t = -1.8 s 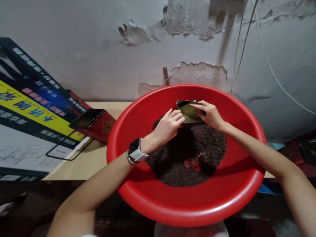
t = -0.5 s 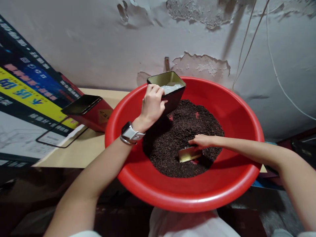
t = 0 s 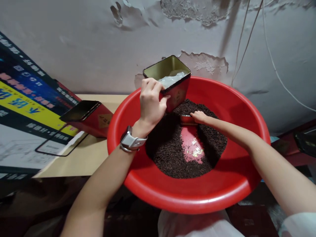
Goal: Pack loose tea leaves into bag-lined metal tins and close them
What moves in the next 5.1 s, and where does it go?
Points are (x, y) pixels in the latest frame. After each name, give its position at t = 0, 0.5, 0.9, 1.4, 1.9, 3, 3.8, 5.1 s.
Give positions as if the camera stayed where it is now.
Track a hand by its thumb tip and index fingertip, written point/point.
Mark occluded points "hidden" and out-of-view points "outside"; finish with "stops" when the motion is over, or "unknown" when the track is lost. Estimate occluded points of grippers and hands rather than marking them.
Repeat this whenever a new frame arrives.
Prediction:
red metal tea tin: (169, 84) (197, 128) (195, 139) (197, 144) stops
rectangular tin lid: (189, 120) (201, 119) (213, 117) stops
translucent plastic bag: (171, 80) (198, 120) (195, 135) (199, 128) (191, 106) (191, 96) (219, 67) (195, 126)
left hand: (167, 94)/(166, 93) (188, 128)/(183, 124) (190, 133)/(188, 132) (197, 135)/(194, 131) (182, 96)/(183, 104) (196, 88)/(189, 84) outside/(230, 23) (184, 135)/(182, 128)

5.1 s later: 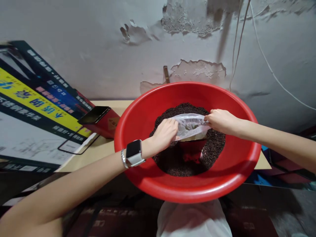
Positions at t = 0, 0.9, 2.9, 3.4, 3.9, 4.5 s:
translucent plastic bag: (191, 126) (189, 130) (192, 136) stops
loose dark tea leaves: (178, 151) (178, 151) (178, 151) (178, 151) (184, 104) (198, 114)
right hand: (209, 124)/(208, 125) (204, 135)/(205, 127) (186, 116)/(184, 115) unknown

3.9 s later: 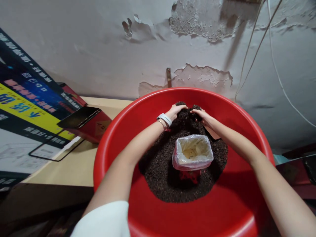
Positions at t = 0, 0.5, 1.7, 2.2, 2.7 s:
loose dark tea leaves: (188, 116) (202, 129) (170, 157) stops
left hand: (189, 108)/(186, 107) (208, 145)/(208, 138) (148, 163)/(157, 156) (175, 134)/(162, 134) (192, 122)/(186, 118)
right hand: (191, 111)/(191, 111) (204, 126)/(208, 123) (200, 127)/(201, 127) (190, 130)/(195, 126) (186, 128)/(189, 123)

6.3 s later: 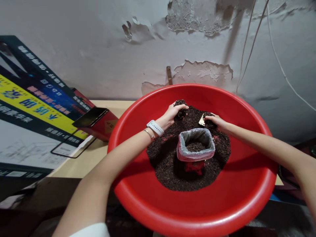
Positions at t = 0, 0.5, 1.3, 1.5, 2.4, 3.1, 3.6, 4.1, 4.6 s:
loose dark tea leaves: (190, 113) (202, 120) (212, 117) (212, 116) (197, 125) (172, 149) (172, 149) (185, 118) (190, 111)
left hand: (188, 108)/(184, 106) (207, 130)/(203, 121) (203, 133)/(205, 132) (193, 120)/(193, 123) (170, 113)/(164, 114) (171, 120)/(167, 120) (183, 110)/(177, 109) unknown
right hand: (204, 119)/(205, 117) (206, 114)/(209, 112) (206, 114)/(209, 112) (206, 113)/(209, 111) (191, 132)/(192, 125) (198, 113)/(198, 113) (191, 110)/(196, 109) (187, 112)/(188, 112) (194, 105)/(193, 108)

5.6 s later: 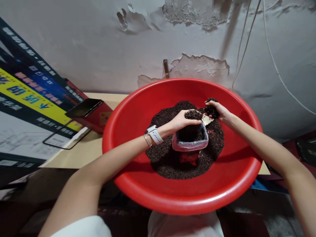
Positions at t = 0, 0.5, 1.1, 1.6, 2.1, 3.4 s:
translucent plastic bag: (190, 138) (190, 138) (190, 138) (190, 138) (190, 138) (191, 125)
loose dark tea leaves: (198, 114) (209, 110) (192, 117) (167, 143) stops
left hand: (202, 123)/(202, 118) (191, 128)/(193, 125) (170, 111)/(174, 107) (167, 109)/(171, 104) (168, 108)/(171, 105) (172, 125)/(167, 132)
right hand: (206, 104)/(207, 104) (203, 105)/(203, 104) (185, 124)/(185, 118) (188, 123)/(186, 119) (182, 140)/(174, 129) (212, 118)/(213, 116)

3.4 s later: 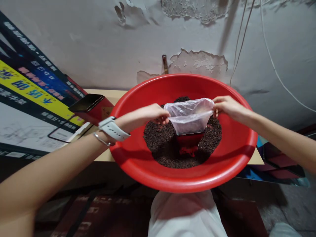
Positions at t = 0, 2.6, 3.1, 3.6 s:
red metal tea tin: (189, 140) hidden hidden (181, 109)
translucent plastic bag: (189, 117) hidden hidden (174, 83)

